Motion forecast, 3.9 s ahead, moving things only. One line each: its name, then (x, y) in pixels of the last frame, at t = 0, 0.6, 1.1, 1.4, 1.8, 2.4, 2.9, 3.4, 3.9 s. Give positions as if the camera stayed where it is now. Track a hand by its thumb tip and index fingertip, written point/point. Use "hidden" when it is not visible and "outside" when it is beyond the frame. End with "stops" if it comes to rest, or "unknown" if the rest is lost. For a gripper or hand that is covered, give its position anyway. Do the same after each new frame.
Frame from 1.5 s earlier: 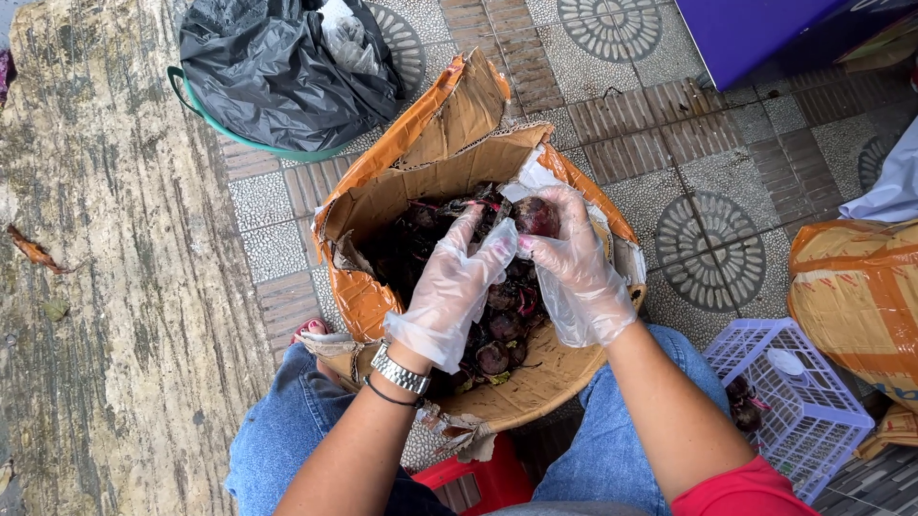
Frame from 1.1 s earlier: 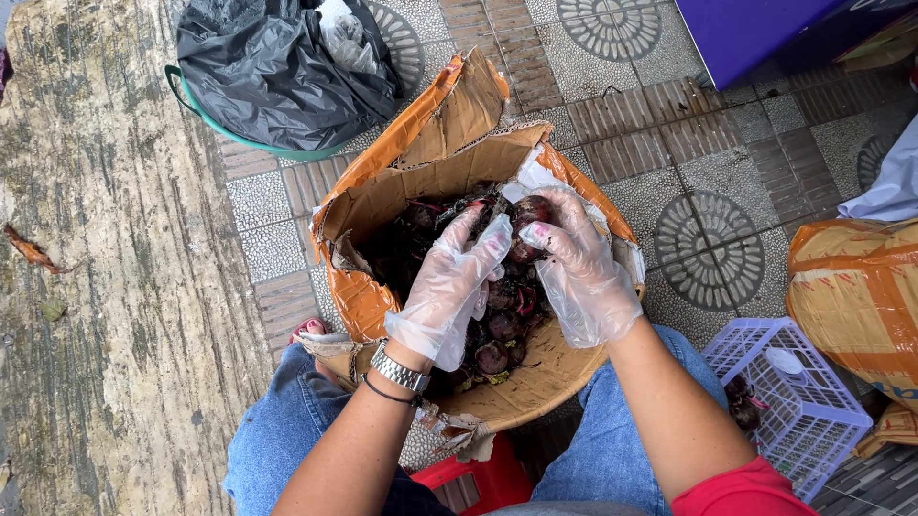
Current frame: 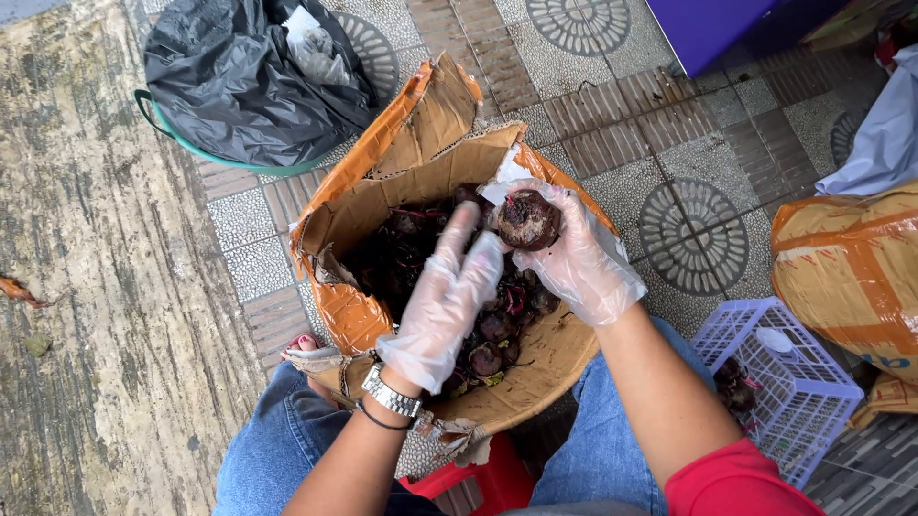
dark red beetroot: (528, 221) (518, 230) (509, 232) (510, 232) (518, 217) (518, 214) (513, 227) stops
left hand: (493, 237)/(468, 203) (510, 252)/(491, 210) (509, 248)/(487, 218) (499, 248)/(478, 222) (513, 258)/(499, 212) (474, 233)/(447, 218) (486, 242)/(477, 211) (509, 255)/(500, 216) (487, 240)/(475, 204)
right hand: (542, 185)/(518, 184) (537, 191)/(518, 184) (530, 204)/(504, 192) (528, 204)/(505, 190) (521, 189)/(503, 178) (534, 181)/(524, 185) (524, 194)/(514, 197) (540, 177)/(501, 187) (539, 182)/(506, 192)

